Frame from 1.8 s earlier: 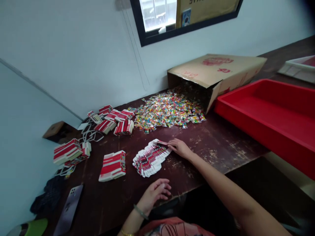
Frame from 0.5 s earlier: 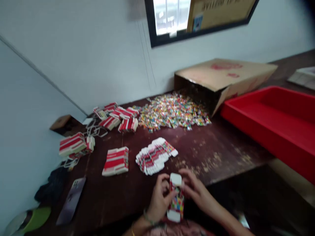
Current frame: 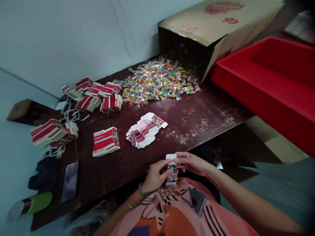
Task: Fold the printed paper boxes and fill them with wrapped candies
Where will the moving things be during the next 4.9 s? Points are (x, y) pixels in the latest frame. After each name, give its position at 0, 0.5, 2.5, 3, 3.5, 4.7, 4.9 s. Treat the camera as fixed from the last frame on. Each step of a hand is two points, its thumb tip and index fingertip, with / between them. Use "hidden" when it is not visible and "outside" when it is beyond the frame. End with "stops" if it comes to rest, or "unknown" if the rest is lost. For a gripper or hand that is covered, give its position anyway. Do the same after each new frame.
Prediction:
colorful printed paper box: (172, 170) (171, 174) hidden hidden (155, 154) hidden hidden
colorful printed paper box: (158, 121) (158, 121) (158, 121) (158, 121) (158, 121) (153, 128) (155, 148)
right hand: (176, 161)/(174, 161) (168, 160)/(169, 167) unknown

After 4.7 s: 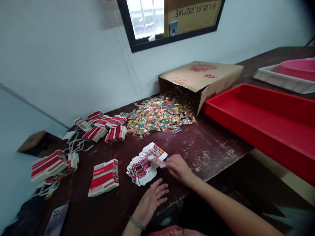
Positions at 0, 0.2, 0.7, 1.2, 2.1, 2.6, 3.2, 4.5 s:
colorful printed paper box: (157, 161) (159, 187) (168, 204) (173, 211) (171, 224) (166, 226) (146, 235) (165, 194)
left hand: (155, 185)/(163, 181) (165, 187)/(166, 179) (182, 204)/(176, 205) (181, 213)/(178, 202) (167, 211)/(169, 213) (162, 217)/(162, 197) outside/(150, 219) (161, 184)/(170, 188)
right hand: (168, 171)/(163, 168) (167, 202)/(161, 193) (174, 201)/(177, 201) (173, 199)/(175, 188) (171, 209)/(166, 204) (159, 207)/(158, 209) (178, 130)/(175, 127) (170, 185)/(167, 183)

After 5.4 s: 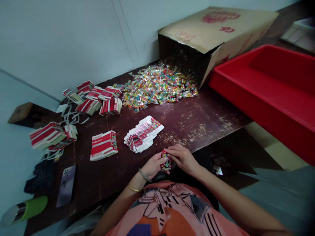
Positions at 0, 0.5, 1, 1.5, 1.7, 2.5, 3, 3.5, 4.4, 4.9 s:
colorful printed paper box: (156, 125) (156, 125) (150, 154) (160, 166) (161, 167) (163, 183) (161, 180) (144, 176) (160, 157) (159, 150)
left hand: (169, 159)/(171, 154) (159, 153)/(162, 150) (154, 151)/(157, 145) (171, 171)/(169, 169) (169, 164)/(163, 168) (162, 173)/(164, 161) (163, 179)/(163, 160) (148, 172)/(148, 166) (157, 149)/(163, 151) (161, 152)/(163, 149)
right hand: (168, 156)/(161, 151) (172, 136)/(168, 128) (158, 167)/(154, 163) (162, 167)/(167, 166) (163, 161)/(163, 161) (161, 170)/(161, 175) (165, 167)/(160, 164) (183, 104)/(182, 103) (162, 147)/(159, 146) (160, 150)/(156, 150)

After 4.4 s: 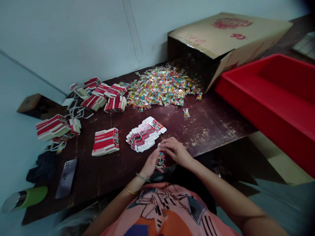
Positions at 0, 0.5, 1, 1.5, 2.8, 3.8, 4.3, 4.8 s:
colorful printed paper box: (161, 158) (161, 151) (159, 159) (202, 158) hidden hidden hidden hidden
colorful printed paper box: (158, 126) (158, 126) (158, 126) (158, 126) hidden (161, 174) (163, 185) (145, 162)
wrapped candy: (186, 113) (186, 113) (186, 113) (186, 113) (186, 113) (186, 113) (186, 113) (174, 145)
left hand: (159, 150)/(165, 152) (163, 153)/(166, 150) (163, 158)/(166, 153) (169, 158)/(171, 151) unknown
right hand: (164, 148)/(162, 147) (162, 151)/(158, 151) (162, 150)/(160, 149) (196, 148)/(191, 148) unknown

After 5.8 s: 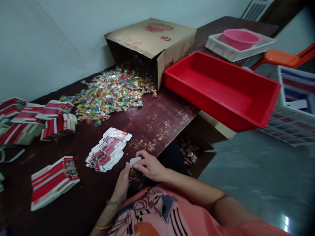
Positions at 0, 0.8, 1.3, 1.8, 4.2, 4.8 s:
colorful printed paper box: (134, 170) (131, 172) (151, 162) (170, 153) hidden hidden
colorful printed paper box: (121, 135) (121, 135) hidden hidden (150, 176) (145, 198)

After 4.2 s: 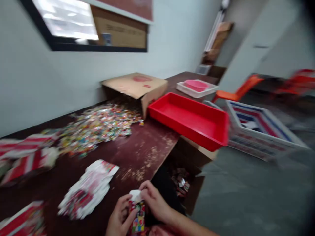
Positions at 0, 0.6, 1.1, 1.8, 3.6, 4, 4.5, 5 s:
colorful printed paper box: (138, 214) outside outside (92, 235) (109, 199) (108, 203) hidden hidden
left hand: (139, 209)/(135, 200) (123, 227)/(129, 214) outside/(125, 207) outside unknown
right hand: (138, 195)/(140, 191) (118, 229)/(126, 235) (121, 233)/outside (137, 132)/(138, 128) (109, 200)/(107, 202) (112, 194)/(107, 194) (137, 174)/(132, 170) (110, 182)/(104, 180)

